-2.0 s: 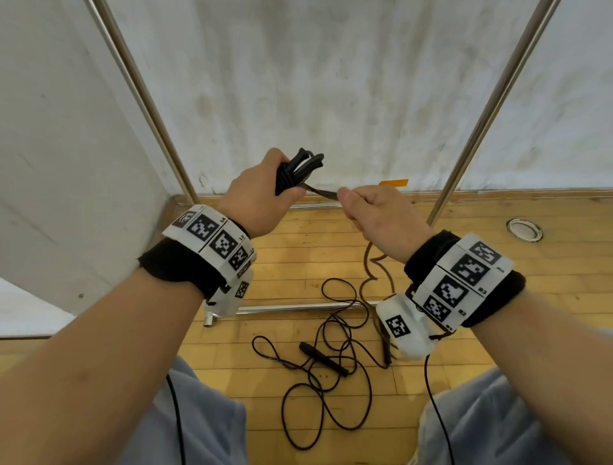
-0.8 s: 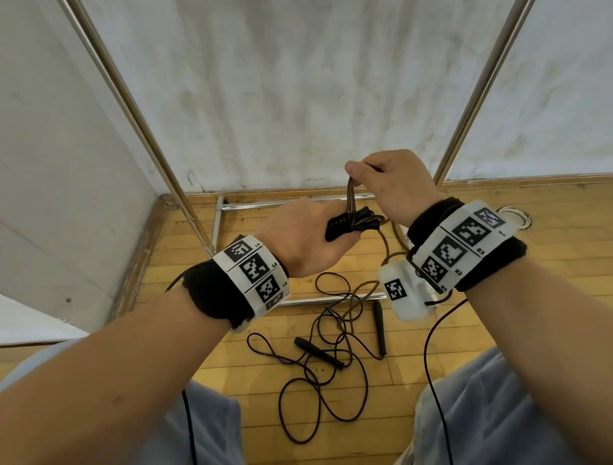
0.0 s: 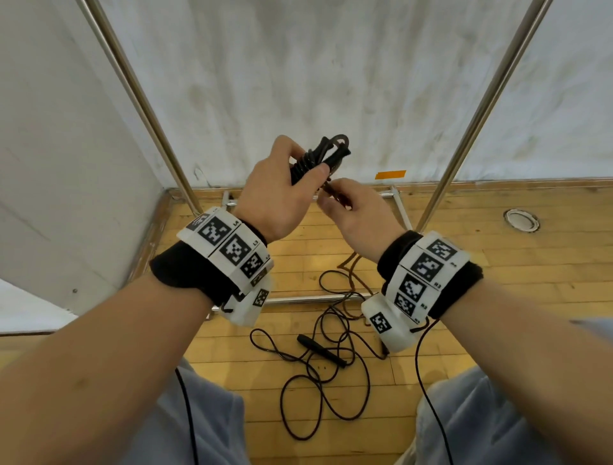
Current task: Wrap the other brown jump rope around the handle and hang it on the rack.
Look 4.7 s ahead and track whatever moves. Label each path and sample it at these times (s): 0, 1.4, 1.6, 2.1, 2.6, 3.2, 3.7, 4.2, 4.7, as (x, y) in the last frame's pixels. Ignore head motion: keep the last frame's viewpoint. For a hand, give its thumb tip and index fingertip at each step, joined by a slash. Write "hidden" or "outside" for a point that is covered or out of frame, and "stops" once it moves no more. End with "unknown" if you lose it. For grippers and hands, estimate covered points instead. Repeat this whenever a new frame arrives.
brown jump rope: (312, 163) (299, 174) (311, 184) (334, 206) (342, 205) (305, 152) (300, 154) (295, 177) (314, 219)
left hand: (323, 161)/(307, 158) (304, 182)/(295, 162) (313, 193)/(301, 176) (349, 211)/(330, 200) (359, 213)/(346, 198) (322, 147)/(313, 159) (319, 153)/(307, 150) (305, 178)/(292, 164) (320, 223)/(320, 208)
right hand: (320, 193)/(317, 200) (332, 183)/(341, 198) (331, 180)/(345, 204) (338, 173)/(349, 198) (345, 157)/(366, 187) (333, 179)/(326, 173) (317, 186)/(317, 214) (319, 197)/(326, 222) (344, 177)/(348, 197)

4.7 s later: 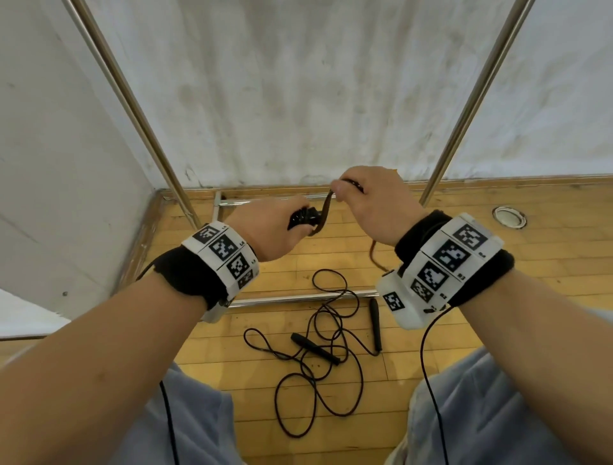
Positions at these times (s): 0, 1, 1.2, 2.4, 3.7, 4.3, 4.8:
brown jump rope: (305, 218) (315, 186) (294, 158) (283, 178) (298, 177) (285, 167) (290, 173)
left hand: (311, 222)/(310, 207) (337, 190)/(318, 193) (315, 152)/(297, 169) (293, 185)/(274, 170) (298, 143)/(310, 176) (298, 167)/(277, 181) (308, 182)/(293, 171)
right hand: (333, 176)/(337, 196) (334, 174)/(333, 190) (317, 178)/(310, 204) (316, 193)/(314, 210) (310, 166)/(308, 189) (308, 191)/(300, 207) (323, 187)/(324, 211)

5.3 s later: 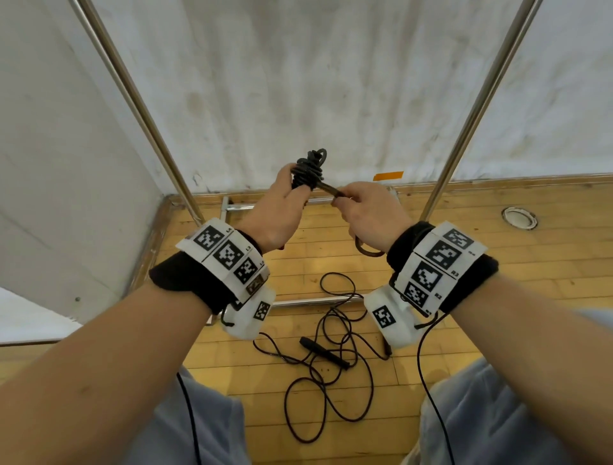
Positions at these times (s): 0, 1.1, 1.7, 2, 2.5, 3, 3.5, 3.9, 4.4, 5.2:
brown jump rope: (306, 175) (310, 182) (303, 175) (316, 177) (310, 174) (316, 174) stops
left hand: (306, 179)/(308, 165) (320, 188)/(312, 178) (321, 182)/(314, 169) (328, 177)/(320, 165) (340, 172)/(313, 160) (334, 169)/(320, 155) (328, 172)/(319, 157) (342, 185)/(324, 158) (332, 181)/(311, 159) (326, 179)/(310, 150)
right hand: (334, 193)/(332, 210) (336, 202)/(325, 208) (322, 198)/(320, 202) (344, 190)/(329, 182) (334, 181)/(323, 176) (343, 180)/(326, 174) (333, 183)/(326, 179) (340, 164)/(338, 176) (339, 170)/(343, 168) (338, 177)/(337, 176)

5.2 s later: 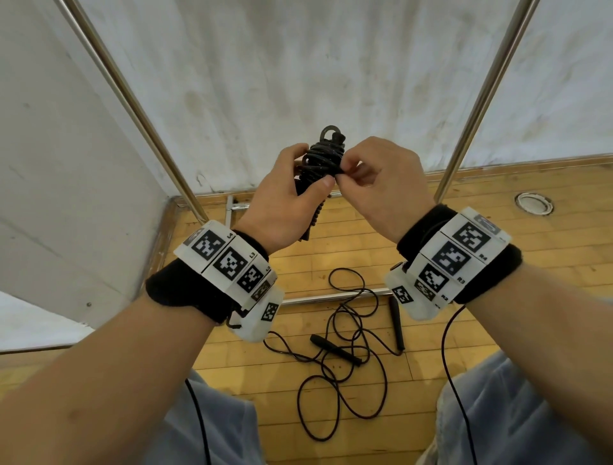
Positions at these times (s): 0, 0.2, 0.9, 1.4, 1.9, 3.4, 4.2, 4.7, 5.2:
brown jump rope: (317, 173) (319, 170) (321, 176) (315, 183) (318, 183) (311, 180) (302, 175) (298, 189) (305, 190)
left hand: (328, 173)/(311, 143) (331, 170)/(312, 143) (336, 181)/(325, 152) (316, 145)/(315, 149) (314, 164)/(325, 160) (307, 143)/(331, 159) (320, 155)/(320, 170) (308, 153)/(301, 150) (323, 152)/(321, 157)
right hand: (341, 171)/(339, 169) (343, 163)/(337, 158) (341, 178)/(347, 173) (327, 187)/(333, 176) (338, 173)/(339, 172) (359, 137)/(355, 143) (364, 144)/(355, 150) (359, 139)/(350, 140) (384, 109)/(373, 111)

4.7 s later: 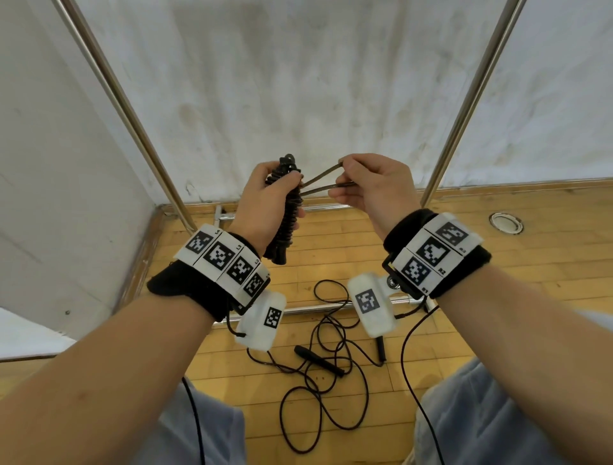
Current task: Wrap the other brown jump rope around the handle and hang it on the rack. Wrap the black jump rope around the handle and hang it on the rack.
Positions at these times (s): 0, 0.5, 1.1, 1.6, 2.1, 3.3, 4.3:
brown jump rope: (288, 203) (296, 205) (339, 57) outside outside hidden hidden
left hand: (299, 171)/(292, 168) (313, 171)/(311, 176) outside unknown
right hand: (346, 160)/(338, 161) (368, 136)/(359, 137) outside unknown

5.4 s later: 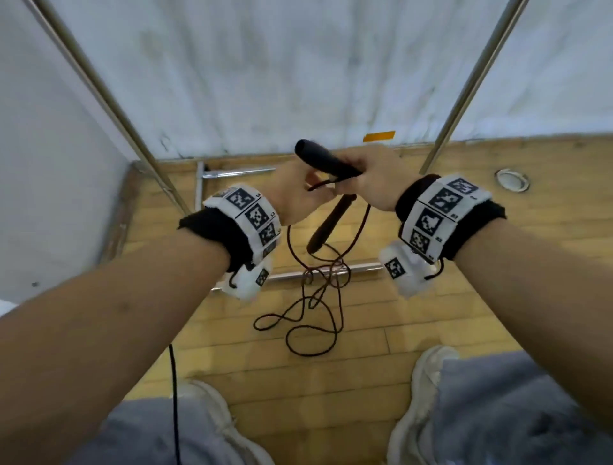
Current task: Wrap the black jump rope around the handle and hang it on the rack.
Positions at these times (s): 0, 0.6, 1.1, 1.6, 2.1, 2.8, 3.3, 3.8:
black jump rope: (330, 206) (367, 142) (304, 140) (312, 181) (320, 147) (360, 99) (340, 90) (347, 90)
left hand: (336, 189)/(341, 177) (359, 169)/(348, 165) (269, 100)/(281, 123) (318, 209)/(309, 187) (313, 178)/(312, 165) (324, 150)/(322, 137) (308, 140)/(306, 122) (328, 147)/(317, 126)
right hand: (333, 189)/(327, 180) (343, 107)/(346, 97) (332, 158)/(309, 133) (323, 190)/(300, 184) (308, 174)/(318, 112) (372, 48)/(365, 89) (386, 58)/(364, 77) (400, 57)/(382, 65)

